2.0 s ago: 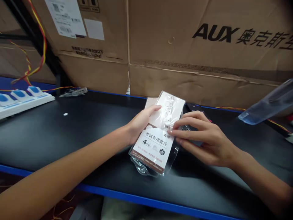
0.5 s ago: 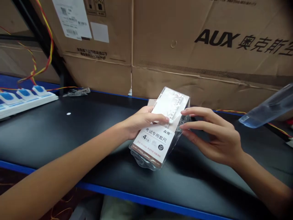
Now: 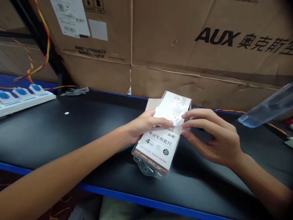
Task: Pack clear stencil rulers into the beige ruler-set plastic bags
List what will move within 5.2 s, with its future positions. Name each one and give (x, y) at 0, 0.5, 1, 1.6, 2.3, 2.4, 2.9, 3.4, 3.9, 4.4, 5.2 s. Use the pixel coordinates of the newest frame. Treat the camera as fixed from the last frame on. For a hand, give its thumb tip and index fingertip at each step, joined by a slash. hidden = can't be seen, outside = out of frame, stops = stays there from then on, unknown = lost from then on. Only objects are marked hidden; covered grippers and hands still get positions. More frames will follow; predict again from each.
beige ruler-set bag with brown stripe: (162, 132) (164, 130) (162, 128) (161, 132) (156, 133) (156, 135) (162, 131) (158, 128) (157, 132) (164, 127) (171, 122)
left hand: (175, 126)/(177, 120) (164, 110)/(173, 118) (160, 109)/(174, 120) (166, 108)/(178, 120) (162, 107)/(174, 121) (163, 109)/(174, 123) (169, 105)/(177, 123) (165, 97)/(177, 111) (164, 101)/(183, 117) (174, 114)/(175, 116) (188, 133)/(182, 120)
right hand: (185, 132)/(182, 128) (188, 131)/(184, 121) (189, 133)/(184, 120) (182, 138)/(172, 126) (180, 139)/(165, 127) (179, 140)/(164, 128) (178, 140)/(162, 126) (182, 138)/(171, 127) (180, 143)/(164, 131) (191, 132)/(187, 129) (182, 131)/(177, 124)

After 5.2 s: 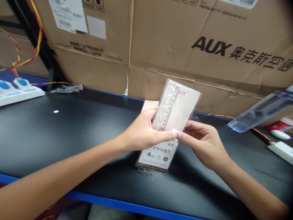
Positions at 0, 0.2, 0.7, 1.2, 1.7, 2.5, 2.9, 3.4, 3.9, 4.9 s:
beige ruler-set bag with brown stripe: (168, 126) hidden (154, 116) (123, 113) (125, 113) (123, 110) stops
beige ruler-set bag with red stripe: (150, 106) (150, 106) (150, 106) (150, 106) (150, 106) (144, 123) (144, 123) (147, 126) (147, 126) (142, 121)
clear stencil ruler: hidden hidden (171, 120) (171, 120) (173, 121) (172, 120) (172, 120) (173, 122) (180, 113) (182, 141)
left hand: (184, 137)/(178, 124) (184, 139)/(182, 125) (161, 119)/(159, 110) (131, 111)/(123, 96) (132, 110)/(130, 107) (156, 127)/(145, 125) (151, 128)/(153, 124) (158, 130)/(162, 134) (157, 132)/(154, 121) (152, 122)/(147, 111)
right hand: (177, 135)/(173, 127) (178, 137)/(176, 132) (173, 128)/(173, 127) (172, 134)/(169, 131) (179, 132)/(175, 127) (175, 132)/(175, 132) (176, 132)/(174, 128) (175, 132)/(175, 122) (183, 119)/(187, 110) (183, 141)/(178, 132)

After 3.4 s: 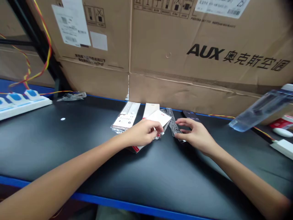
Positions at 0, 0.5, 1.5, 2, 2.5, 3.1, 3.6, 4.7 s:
beige ruler-set bag with red stripe: (149, 130) (149, 129) (145, 125) (142, 124) (143, 123) (142, 120) (150, 131) (153, 133)
clear stencil ruler: (174, 124) (180, 115) (182, 142) (183, 137) (176, 127) (180, 140) (168, 131) (162, 139)
left hand: (159, 132)/(163, 136) (159, 135)/(155, 124) (154, 125)/(148, 115) (150, 120)/(146, 114) (150, 120)/(146, 114) (147, 114)/(145, 112) (158, 126)/(154, 119) (160, 126)/(157, 123)
right hand: (176, 134)/(176, 124) (183, 122)/(186, 113) (184, 142)/(178, 133) (185, 137)/(178, 131) (177, 132)/(175, 134) (176, 137)/(179, 142) (173, 135)/(172, 129) (165, 157)/(164, 137)

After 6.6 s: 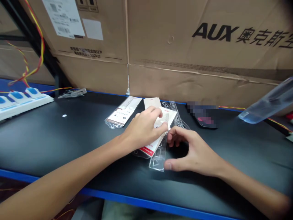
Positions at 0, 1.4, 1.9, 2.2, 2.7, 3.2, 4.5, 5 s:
beige ruler-set bag with red stripe: (157, 131) (156, 129) (161, 127) (163, 129) (165, 123) (166, 122) (170, 128) (171, 132)
clear stencil ruler: (161, 149) (164, 135) (161, 123) (163, 124) (163, 118) (164, 116) (170, 121) (170, 123)
left hand: (165, 123)/(162, 120) (166, 121)/(161, 118) (168, 122)/(162, 108) (172, 126)/(164, 113) (174, 122)/(162, 109) (174, 121)/(163, 106) (182, 135)/(182, 124) (185, 137)/(184, 117)
right hand: (163, 165)/(171, 146) (164, 161)/(163, 155) (166, 157)/(166, 150) (165, 158)/(171, 155) (170, 149)/(164, 137) (174, 147)/(166, 131) (182, 132)/(188, 127) (182, 135)/(190, 120)

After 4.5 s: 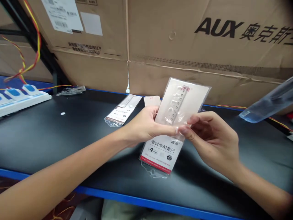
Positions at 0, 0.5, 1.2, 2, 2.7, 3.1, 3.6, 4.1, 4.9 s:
beige ruler-set bag with red stripe: (172, 126) (173, 131) (117, 105) (122, 108) stops
beige ruler-set bag with red stripe: (152, 101) (152, 101) (152, 101) (152, 101) (152, 101) (160, 112) (158, 116) (158, 114) (163, 112)
clear stencil ruler: hidden hidden (176, 115) (178, 113) (180, 119) (183, 107) (176, 109) (173, 110) (177, 107)
left hand: (184, 134)/(183, 122) (186, 136)/(186, 115) (128, 102)/(123, 93) (129, 104)/(124, 101) (136, 105)/(125, 97) (162, 130)/(159, 119) (159, 125)/(155, 120) (157, 123)/(148, 106) (162, 117)/(161, 113)
right hand: (183, 130)/(190, 125) (184, 133)/(193, 118) (178, 128)/(174, 118) (181, 127)/(179, 119) (186, 123)/(183, 116) (189, 118)/(185, 107) (178, 124)/(176, 118) (176, 127)/(172, 120) (177, 122)/(174, 116)

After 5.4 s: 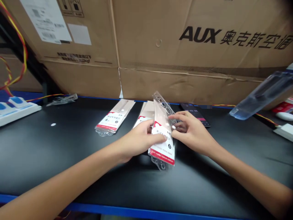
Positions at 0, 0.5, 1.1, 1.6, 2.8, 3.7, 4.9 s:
beige ruler-set bag with red stripe: (162, 134) (155, 134) (154, 136) (153, 139) (140, 125) (140, 124) (142, 127)
clear stencil ruler: (168, 110) (167, 111) (163, 111) (171, 124) (177, 141) (178, 145) (161, 132)
left hand: (169, 139)/(166, 131) (152, 140)/(161, 121) (155, 144)/(168, 135) (166, 150)/(170, 148) (148, 130)/(147, 121) (147, 126)/(146, 121) (149, 128)/(147, 124)
right hand: (171, 131)/(167, 120) (173, 129)/(169, 117) (171, 128)/(165, 118) (172, 129)/(166, 126) (176, 137)/(173, 134) (176, 141)/(171, 137) (167, 134)/(163, 124)

